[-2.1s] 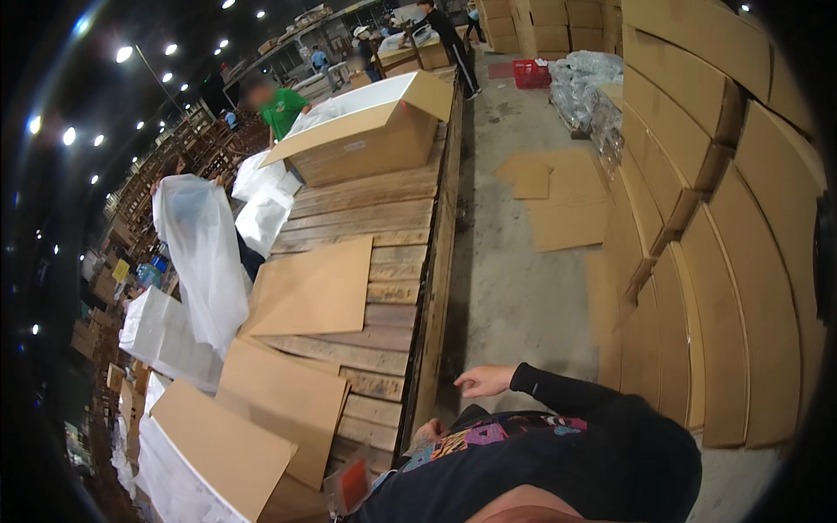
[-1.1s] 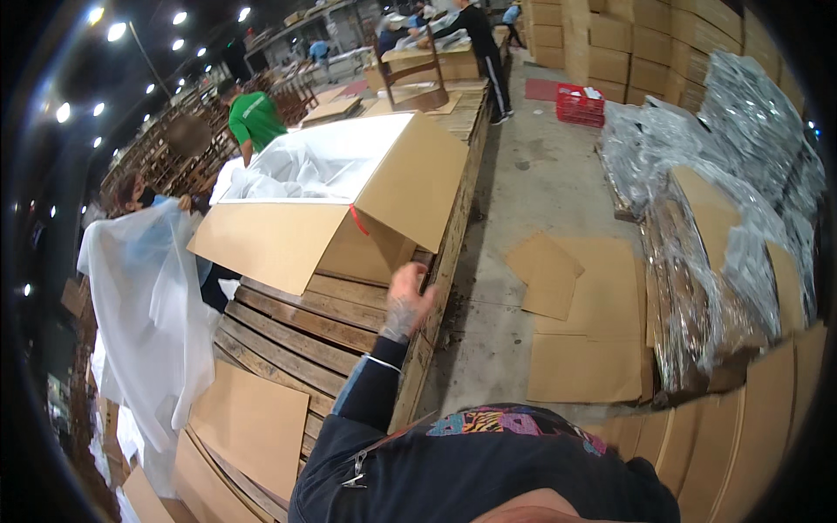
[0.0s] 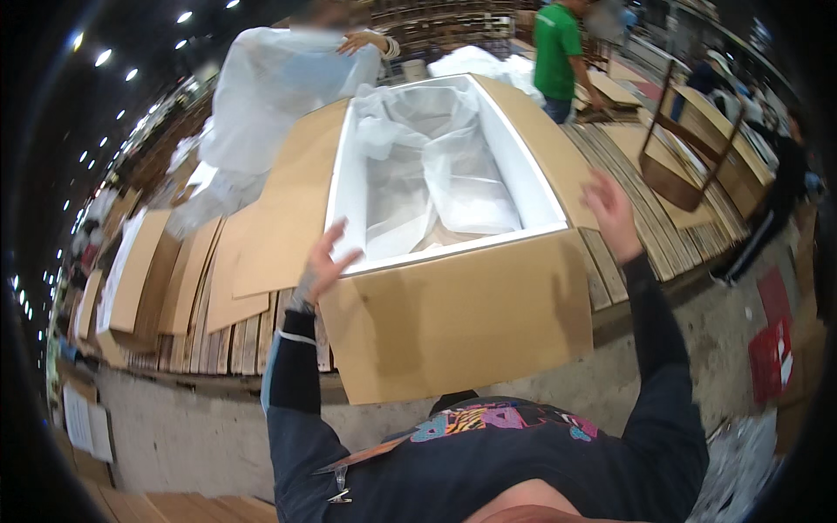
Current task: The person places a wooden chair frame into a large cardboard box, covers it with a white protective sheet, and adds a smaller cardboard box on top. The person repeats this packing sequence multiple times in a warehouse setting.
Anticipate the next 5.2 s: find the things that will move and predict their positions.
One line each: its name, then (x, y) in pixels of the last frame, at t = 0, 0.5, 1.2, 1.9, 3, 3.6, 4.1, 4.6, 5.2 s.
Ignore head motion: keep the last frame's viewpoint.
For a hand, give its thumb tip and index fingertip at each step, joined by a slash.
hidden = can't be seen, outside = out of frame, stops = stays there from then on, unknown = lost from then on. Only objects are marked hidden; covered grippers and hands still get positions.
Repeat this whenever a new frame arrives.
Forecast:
small cardboard box marked EMPTY: hidden hidden hidden hidden hidden hidden (490, 158) (364, 156) (365, 152)
left hand: (359, 255)/(340, 222) (291, 192)/(266, 188) (388, 252)/(381, 244) unknown
right hand: (591, 197)/(591, 174) (437, 55)/(441, 41) (440, 283)/(398, 255) (226, 397)/(223, 396) unknown

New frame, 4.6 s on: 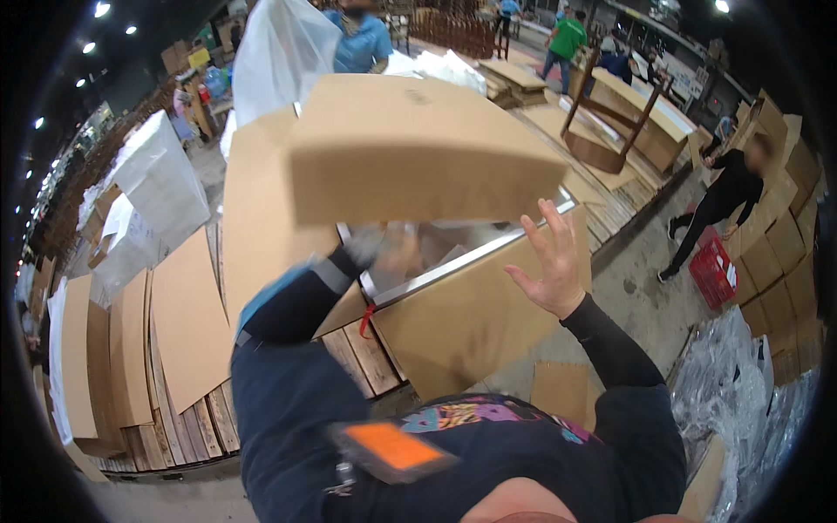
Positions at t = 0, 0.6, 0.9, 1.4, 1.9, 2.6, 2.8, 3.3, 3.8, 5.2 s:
small cardboard box marked EMPTY: (418, 146) (416, 143) (481, 130) (465, 117) (512, 106) (451, 161) (443, 176) (415, 168) (404, 168) (401, 173)
left hand: (413, 254)/(411, 242) (268, 128)/(263, 129) (304, 208)/(280, 200) (240, 90)/(231, 101) (360, 199)/(320, 190) (365, 255)/(321, 238) (400, 293)/(361, 248) (376, 268)/(354, 230) (375, 253)/(355, 218) (383, 212)/(349, 188)
right hand: (525, 251)/(539, 203) (511, 171)/(521, 140) (553, 184)/(549, 152) (551, 95)/(551, 77) (571, 155)/(576, 131) (540, 191)/(537, 168) (525, 223)/(509, 185) (479, 202)/(457, 180) (477, 205)/(452, 174) (506, 194)/(508, 181)

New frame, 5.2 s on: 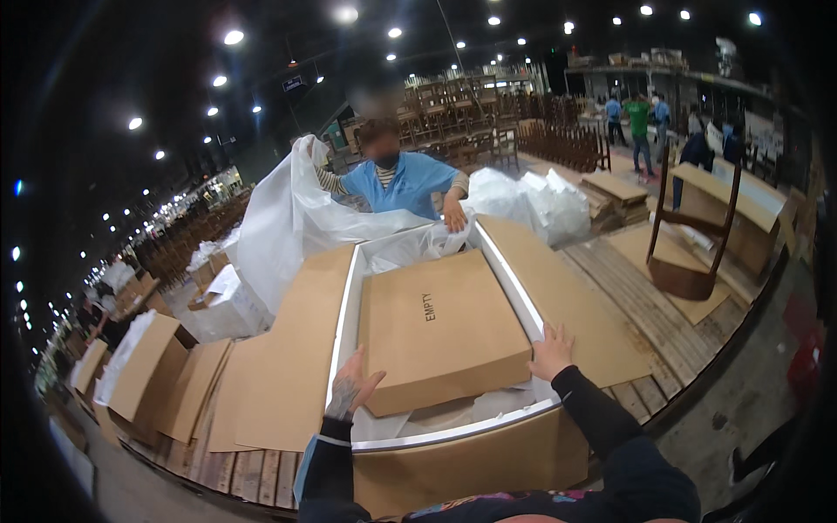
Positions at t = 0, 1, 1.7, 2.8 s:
white protective foam sheet: (298, 220) (298, 220) (298, 220) (372, 207)
left hand: (383, 375)/(359, 348) (359, 427)/(351, 427) (386, 426)/(379, 426) (370, 204)/(354, 211)
right hand: (531, 364)/(538, 348) (525, 371)/(528, 358) (536, 363)/(541, 348) (392, 227)/(395, 167)

